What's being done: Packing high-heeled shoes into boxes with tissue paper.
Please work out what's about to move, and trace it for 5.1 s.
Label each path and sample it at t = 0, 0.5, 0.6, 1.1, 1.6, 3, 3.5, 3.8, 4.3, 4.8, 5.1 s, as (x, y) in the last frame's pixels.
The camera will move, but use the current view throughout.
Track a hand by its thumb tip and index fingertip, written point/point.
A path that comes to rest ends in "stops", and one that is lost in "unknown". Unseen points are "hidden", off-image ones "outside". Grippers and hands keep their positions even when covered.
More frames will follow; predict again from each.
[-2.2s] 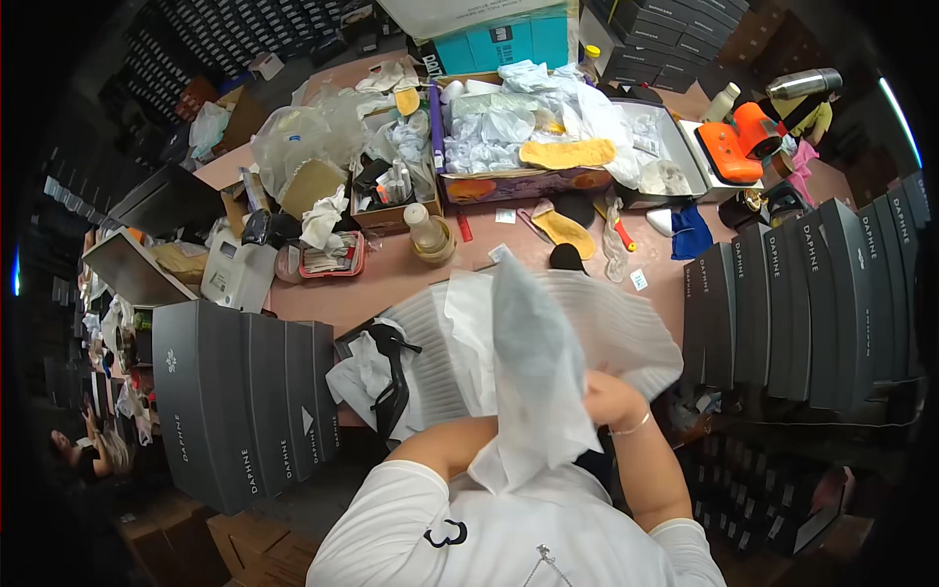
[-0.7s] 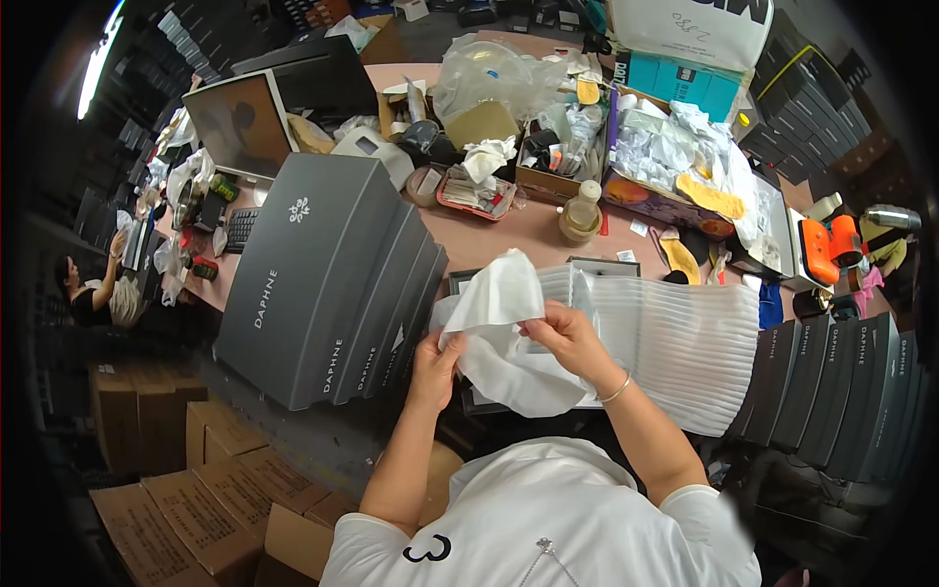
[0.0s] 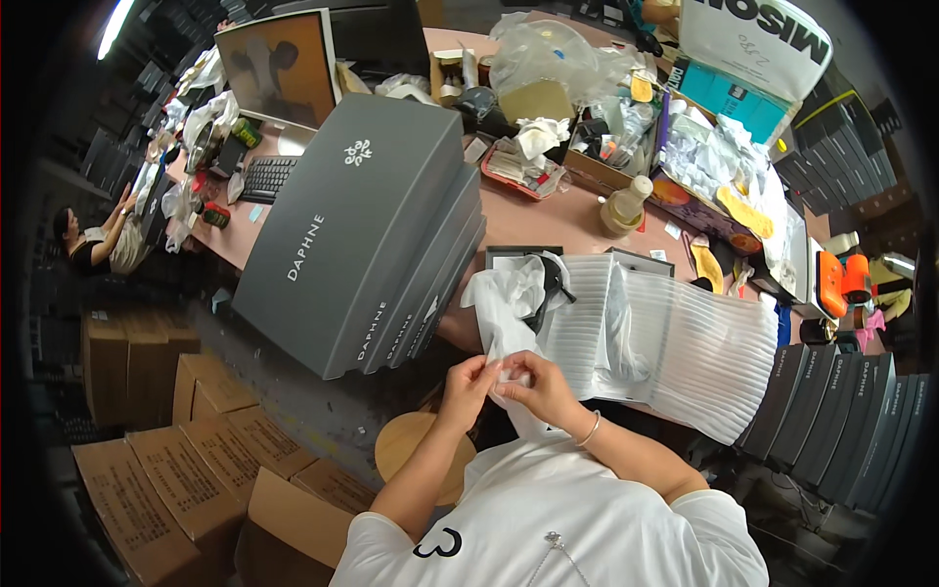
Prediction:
black high-heeled shoe: (547, 293) (547, 293) (547, 293) (531, 313) (546, 342) (651, 377) (630, 353) (639, 352) (679, 348) (726, 388) (717, 386)
white fabric shoe bag: (514, 367) (490, 391) (489, 391) (494, 435) (487, 419) (567, 264) (606, 281) (607, 259) (669, 324) (725, 389) (721, 385)
left hand: (496, 363)/(504, 361) (443, 396)/(437, 390) (451, 399)/(447, 385) (471, 434)/(485, 410) (463, 382)/(481, 357) (582, 236)/(579, 229) (582, 256)/(593, 241) (622, 298)/(629, 281) (661, 417)/(697, 409) (603, 358)/(596, 333) (626, 352)/(597, 311)
right hand: (501, 386)/(508, 374) (509, 387)/(510, 389) (502, 416)/(507, 414) (551, 276)/(556, 266) (568, 330)/(567, 289) (673, 453)/(644, 395) (674, 374)/(628, 359) (684, 394)/(631, 366) (685, 369)/(675, 339) (712, 383)/(730, 365) (660, 449)/(662, 434)

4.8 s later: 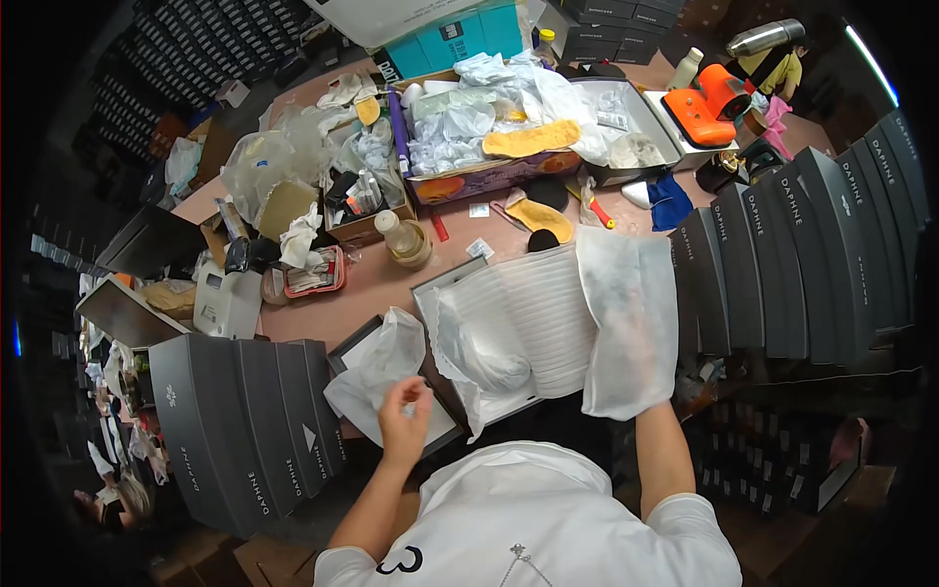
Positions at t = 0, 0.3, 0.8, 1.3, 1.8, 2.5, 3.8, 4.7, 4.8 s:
black high-heeled shoe: (628, 323) (621, 323) (621, 323) (621, 323) (621, 323) (621, 323) (451, 378) (462, 329) (464, 332)
white fabric shoe bag: (628, 323) (620, 324) (620, 324) (620, 324) (620, 324) (620, 324) (441, 382) (465, 339) (466, 344)
ribbed white tissue paper: (536, 323) (536, 323) (501, 334) (484, 344) (503, 322) (488, 338) stops
left hand: (446, 404)/(431, 383) (475, 378)/(432, 355) (478, 393)/(470, 397) (465, 410)/(470, 405) (489, 375)/(475, 338) (433, 356)/(429, 337) (417, 373)/(369, 352) (433, 396)/(427, 379) (474, 395)/(469, 375)
right hand: (606, 329)/(616, 298) (610, 412)/(605, 395) (478, 376)/(474, 350) (468, 388)/(457, 362) (643, 400)/(678, 368) (632, 364)/(673, 322) (474, 428)/(487, 366) (485, 347)/(500, 315) (488, 342)/(499, 311)

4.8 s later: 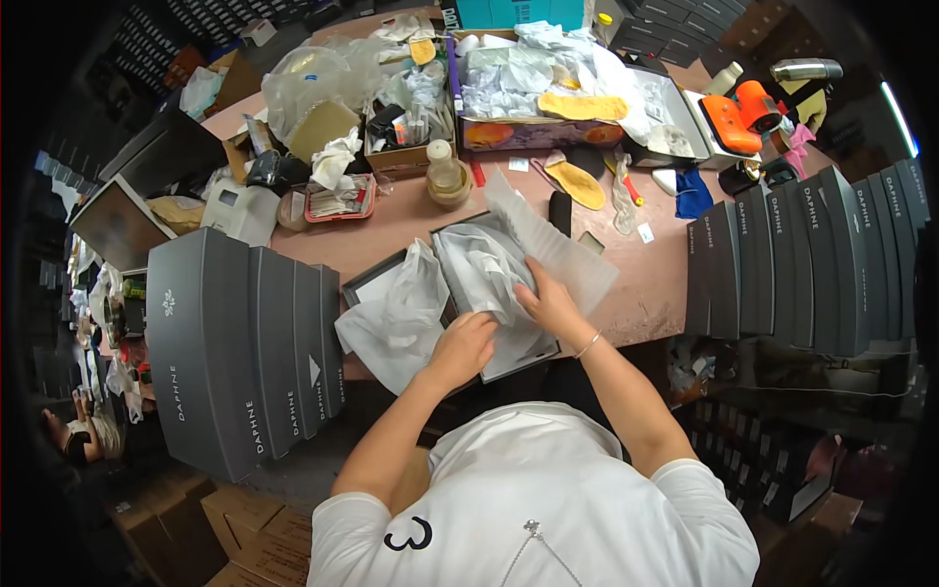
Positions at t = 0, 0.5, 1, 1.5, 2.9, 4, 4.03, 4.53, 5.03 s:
crumpled translucent white bag: (396, 320) (396, 320) (396, 320) (390, 306) (356, 161) (381, 147) stops
ribbed white tissue paper: (555, 257) (555, 257) (551, 301) (481, 283) (467, 294) stops
gray DAPHNE shoebox lid: (847, 257) (847, 257) (847, 257) (847, 257) (847, 257) (847, 257) (847, 260) (693, 270) (556, 268)
gray shoebox base: (819, 267) (819, 267) (819, 267) (819, 267) (819, 267) (819, 267) (817, 268) (682, 283) (480, 312)
left hand: (495, 342)/(493, 321) (503, 348)/(496, 329) (496, 283)/(501, 284) (414, 338)/(384, 304) (377, 183)/(371, 166) (748, 304)/(762, 268) (766, 292)/(773, 252) (650, 322)/(628, 244) (459, 307)/(462, 292)
right hand: (518, 290)/(530, 262) (506, 279)/(512, 253) (549, 354)/(544, 358) (485, 334)/(483, 294) (481, 342)/(480, 300) (863, 378)/(857, 361) (864, 371)/(856, 353) (712, 369)/(728, 331) (629, 293)/(608, 278)

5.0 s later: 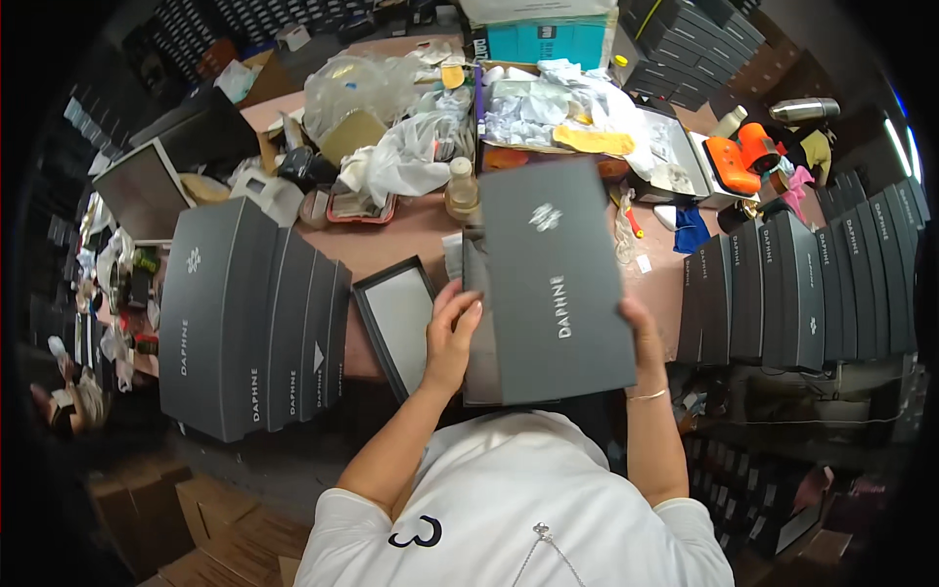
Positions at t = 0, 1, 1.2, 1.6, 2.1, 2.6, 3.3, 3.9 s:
gray DAPHNE shoebox lid: (558, 279) (613, 304) (613, 304) (613, 304) (614, 305) (577, 303) (508, 311) (621, 328)
gray shoebox base: (484, 316) (507, 316) (507, 316) (507, 316) (507, 314) (501, 314) (499, 319) (606, 330)
ribbed white tissue paper: hidden (561, 278) (549, 285) (529, 294) (492, 316) (493, 305) hidden hidden
left hand: (467, 304)/(470, 293) (508, 367)/(504, 359) (513, 371)/(511, 361) (468, 308)/(463, 284) (473, 324)/(445, 291) (481, 315)/(471, 294) (453, 311)/(449, 297) (550, 340)/(550, 300)
right hand: (624, 299)/(605, 288) (608, 328)/(610, 319) (613, 334)/(612, 326) (542, 321)/(560, 281) (588, 336)/(593, 326) (625, 325)/(610, 320) (533, 340)/(540, 323) (635, 365)/(636, 332)

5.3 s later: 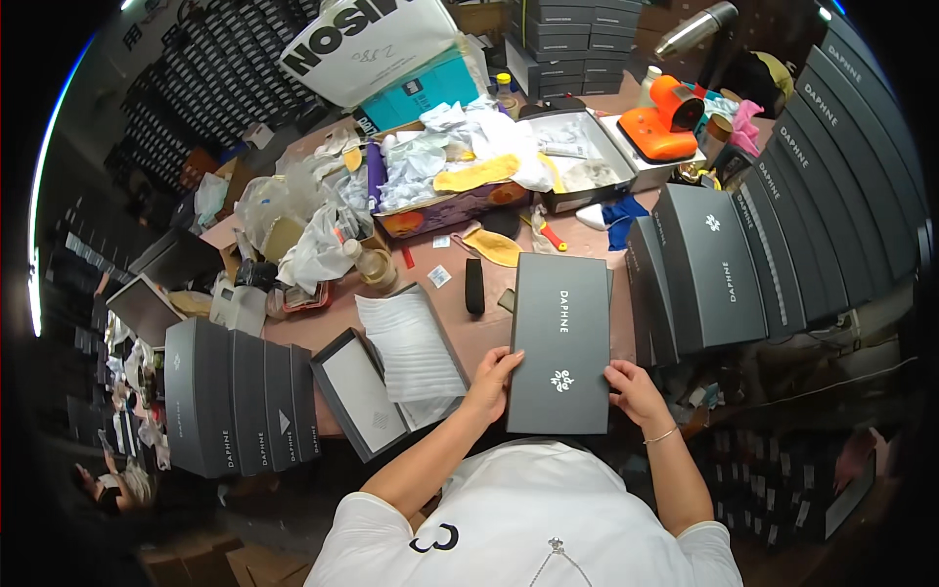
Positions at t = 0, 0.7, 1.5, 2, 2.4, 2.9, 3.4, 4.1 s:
gray DAPHNE shoebox lid: (560, 343) (571, 333) (725, 328) (688, 333) (549, 339) (571, 331) (601, 262) (780, 203)
gray shoebox base: (560, 355) (533, 349) (554, 338) (554, 338) (589, 334) (567, 343) (598, 276) (743, 227)
ribbed white tissue paper: hidden hidden (610, 333) (574, 325) hidden hidden hidden hidden
left hand: (521, 353)/(517, 350) (529, 321)/(521, 339) (559, 401)/(568, 380) (530, 373)/(537, 360) (504, 333)/(501, 323) (519, 323)/(549, 330) (526, 265)/(561, 271) (464, 378)/(467, 366)
right hand: (607, 368)/(601, 366) (627, 331)/(605, 337) (725, 346)/(676, 314) (692, 350)/(647, 333) (580, 349)/(581, 355) (621, 345)/(607, 347) (683, 305)/(665, 275) (548, 432)/(545, 394)

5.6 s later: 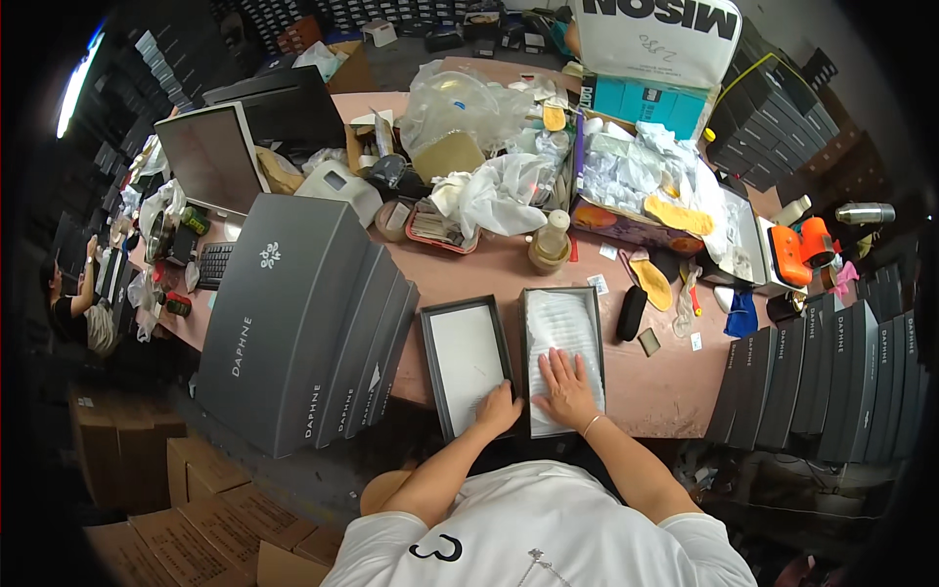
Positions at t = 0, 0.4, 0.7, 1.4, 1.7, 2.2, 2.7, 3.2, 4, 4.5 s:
crumpled translucent white bag: (502, 195) (502, 195) (502, 195) (502, 195) (495, 101) (543, 101) (531, 180) (562, 175) stops
gray shoebox base: (563, 361) (563, 361) (563, 361) (563, 361) (563, 361) (563, 361) (563, 361) (558, 363) (581, 399) (849, 401)
gray DAPHNE shoebox lid: (469, 367) (574, 366) (568, 366) (564, 356) (564, 356) (564, 356) (564, 356) (558, 360) (591, 358) (881, 375)
left hand: (518, 397)/(504, 385) (519, 429)/(535, 419) (541, 382)/(523, 360) (472, 196)/(476, 179) (438, 97)/(445, 98) (491, 92)/(496, 93) (540, 205)/(545, 192) (518, 340)/(501, 333) (538, 344)/(562, 357) (810, 438)/(824, 402)
right hand: (537, 395)/(543, 357) (608, 367)/(605, 349) (599, 350)/(601, 351) (582, 349)/(588, 347) (580, 350)/(586, 348) (579, 349)/(585, 347) (573, 358)/(582, 353) (588, 388)/(583, 373) (618, 406)/(630, 363) (845, 463)/(854, 449)

